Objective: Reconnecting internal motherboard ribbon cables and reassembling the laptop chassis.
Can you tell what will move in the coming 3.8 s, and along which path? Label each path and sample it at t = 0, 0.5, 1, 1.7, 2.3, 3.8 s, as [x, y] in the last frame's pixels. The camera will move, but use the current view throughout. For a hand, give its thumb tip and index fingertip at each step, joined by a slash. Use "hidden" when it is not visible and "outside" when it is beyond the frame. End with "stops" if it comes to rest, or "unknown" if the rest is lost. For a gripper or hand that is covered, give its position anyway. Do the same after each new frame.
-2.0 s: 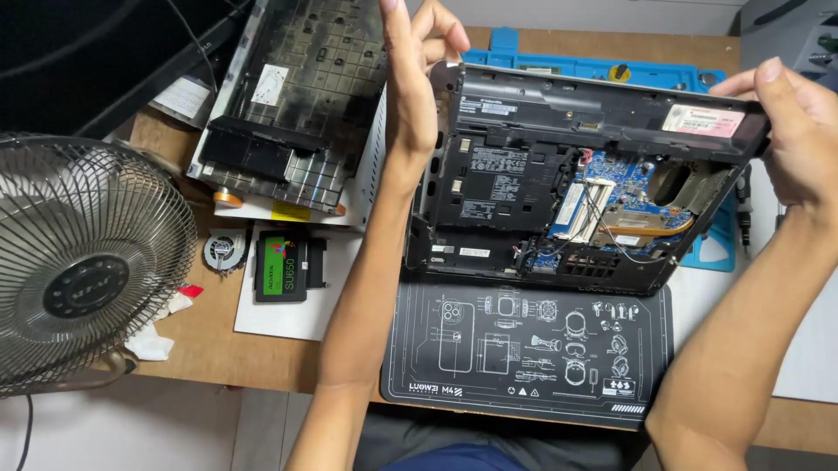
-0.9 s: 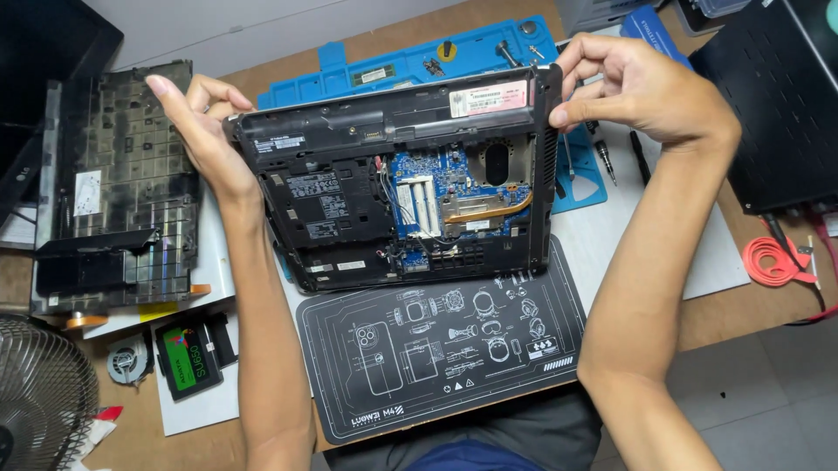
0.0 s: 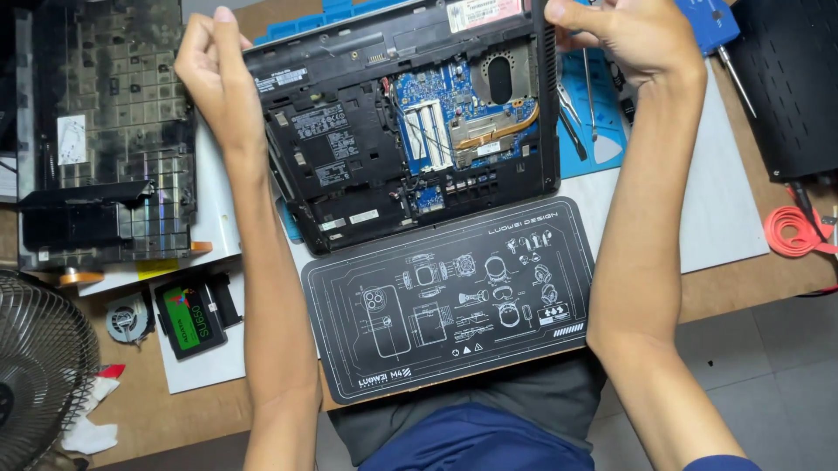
HP laptop: [403, 124] [412, 133] [412, 138] [414, 135] [414, 134] [485, 168]
left hand: [218, 12]/[235, 56] [240, 27]/[247, 71] [239, 31]/[233, 83] [244, 29]/[231, 80] [243, 28]/[230, 83] [312, 49]/[333, 69]
right hand: [552, 14]/outside [543, 18]/[549, 12] [548, 21]/[551, 7] [550, 18]/[550, 4] [558, 10]/outside [508, 289]/[550, 235]

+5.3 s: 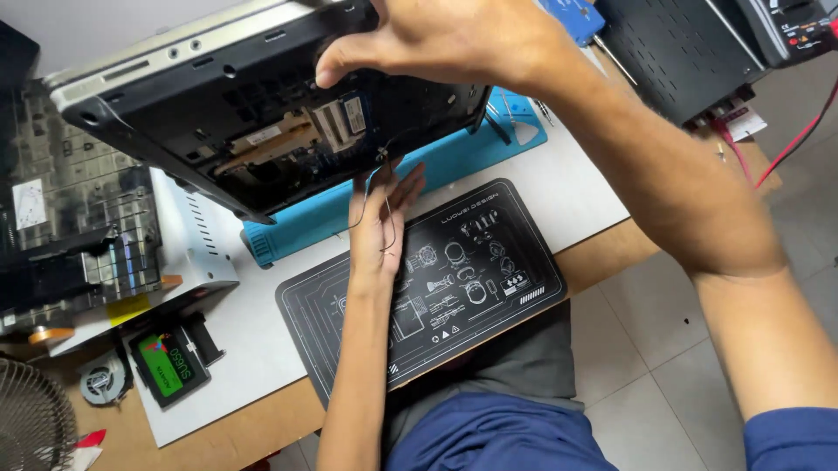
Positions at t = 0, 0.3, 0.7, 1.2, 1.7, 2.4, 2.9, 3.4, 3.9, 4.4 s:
HP laptop: [295, 118] [298, 117] [304, 116] [316, 117] [316, 120] [324, 148] [323, 152] [353, 254] [355, 203] [349, 161]
silver palm rest cover with touchpad: hidden hidden hidden hidden hidden [363, 194] [372, 227] [394, 309] [412, 225] hidden
left hand: [388, 183]/[380, 164] [384, 185]/[381, 165] [300, 205]/[326, 190] [273, 138]/[246, 83] [283, 145]/[259, 94] [327, 246]/[327, 240] [341, 288]/[351, 288] [370, 347]/[356, 343] [345, 255]/[317, 236] [317, 191]/[295, 167]

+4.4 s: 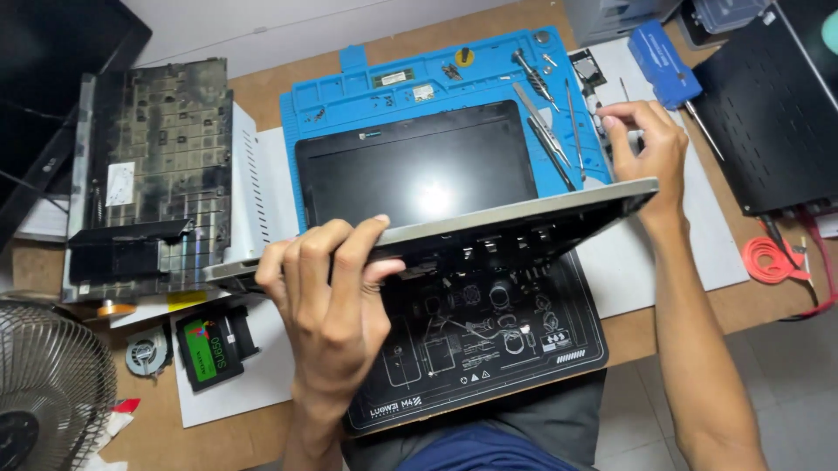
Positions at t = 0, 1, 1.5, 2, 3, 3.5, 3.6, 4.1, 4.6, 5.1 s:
HP laptop: [432, 222] [470, 238] [405, 218] [399, 210] [398, 211] [456, 226] [440, 221] [398, 222] [382, 226] [380, 230]
thin metal pry tool: [575, 128] [610, 139] outside [781, 100] [758, 131] [715, 34] [733, 39] [474, 166] [331, 218] [308, 270]
left hand: [395, 246]/[379, 222] [542, 168]/[539, 117] [601, 151]/[552, 127] [609, 150]/[555, 124] [600, 158]/[550, 136] [535, 190]/[526, 103] [490, 201]/[478, 117] [302, 160]/[321, 172] [264, 163]/[291, 174] [267, 166]/[296, 170]
right hand: [612, 118]/[600, 114] [615, 164]/[609, 151] [697, 117]/[733, 109] [646, 99]/[670, 105] [633, 109]/[643, 112] [646, 65]/[669, 67] [691, 47]/[712, 51] [478, 150]/[496, 136] [395, 167]/[399, 161] [375, 184]/[374, 182]

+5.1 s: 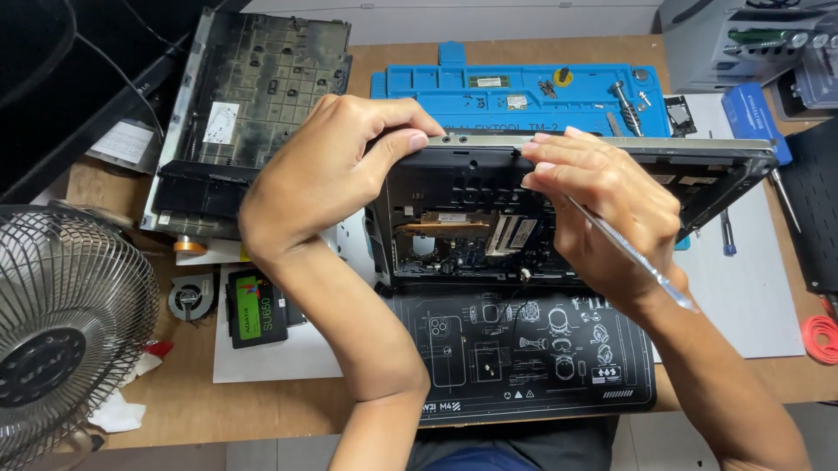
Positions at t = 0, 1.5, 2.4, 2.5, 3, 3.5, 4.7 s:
HP laptop: [517, 222] [533, 218] [577, 217] [578, 219] [558, 214] [504, 230] [565, 218]
thin metal pry tool: [615, 238] [615, 53] [451, 148] [436, 148] [435, 220] [383, 68] outside
left hand: [424, 135]/[444, 145] [463, 155]/[469, 141] [361, 131]/[381, 153] [362, 131]/[379, 153] [360, 130]/[376, 154] [361, 141]/[380, 147] [498, 160]/[501, 119]
right hand: [534, 175]/[539, 173] [566, 52]/[592, 43] [416, 148]/[415, 142] [410, 148]/[409, 140] [398, 171]/[388, 172] [372, 96]/[395, 82] [781, 196]/[778, 178]

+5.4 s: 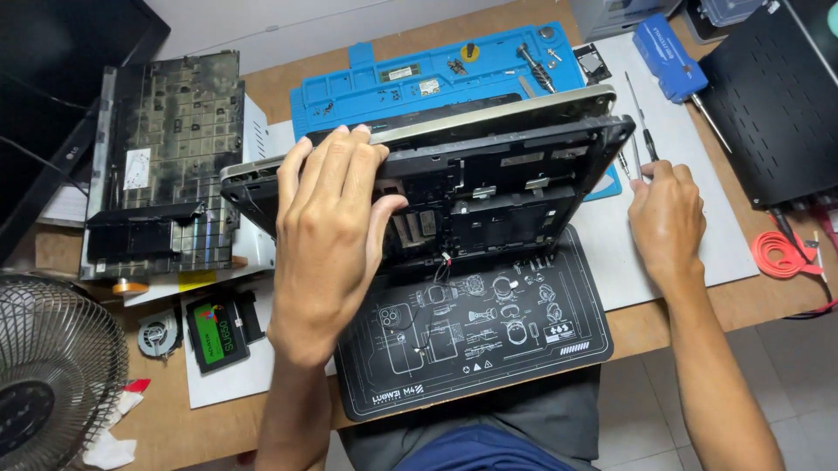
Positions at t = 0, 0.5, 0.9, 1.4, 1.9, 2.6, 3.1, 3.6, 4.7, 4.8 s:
HP laptop: [432, 190] [426, 207] [433, 243] [436, 241] [406, 144] [402, 119] stops
silver palm rest cover with touchpad: hidden hidden [451, 295] [455, 326] [421, 223] [421, 208] [421, 219] stops
thin metal pry tool: [635, 157] [561, 167] stops
left hand: [400, 195]/[384, 157] [383, 221]/[379, 191] [389, 342]/[412, 349] [394, 419]/[424, 412] [368, 291]/[398, 298] [401, 275]/[402, 283] [402, 289]/[406, 298] [405, 288]/[408, 295] [419, 317]/[414, 296] [419, 317]/[415, 296]
right hand: [640, 184]/[648, 173] [654, 127]/[651, 120] [531, 107]/[545, 86] [563, 70]/[575, 25] outside/[534, 3] [530, 14]/outside [499, 19]/outside [449, 265]/[439, 197] [439, 150]/[432, 142] [435, 167]/[436, 152]

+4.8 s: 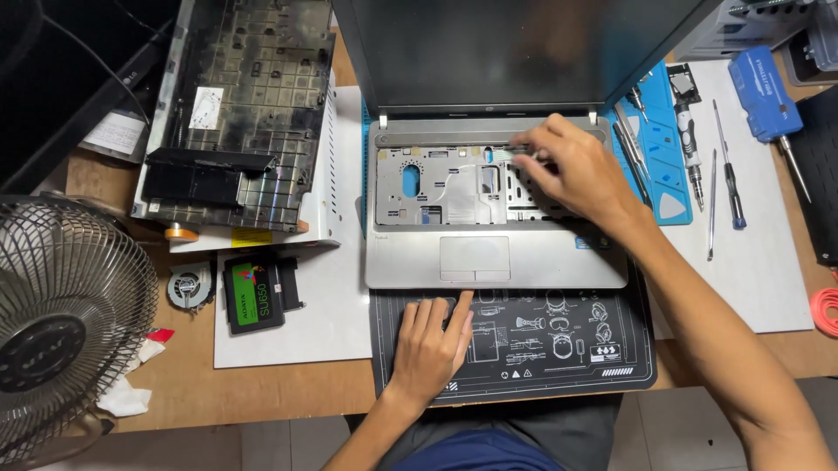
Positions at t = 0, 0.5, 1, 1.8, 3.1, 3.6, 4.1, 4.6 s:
silver palm rest cover with touchpad: [492, 216] [492, 216] [492, 216] [496, 208] [516, 306] [520, 204] [317, 277] [273, 279]
left hand: [467, 313]/[468, 292] [467, 313]/[468, 292] [468, 313]/[469, 291] [461, 314]/[464, 295] [455, 317]/[449, 279] [419, 356]/[418, 308] [220, 405]/[206, 355] [161, 413]/[145, 359]
right hand: [515, 161]/[518, 146] [520, 159]/[525, 144] [526, 268]/[529, 188] [535, 300]/[519, 205] [632, 415]/[583, 297] [765, 283]/[641, 278] [449, 287]/[416, 238] [413, 278]/[405, 224]

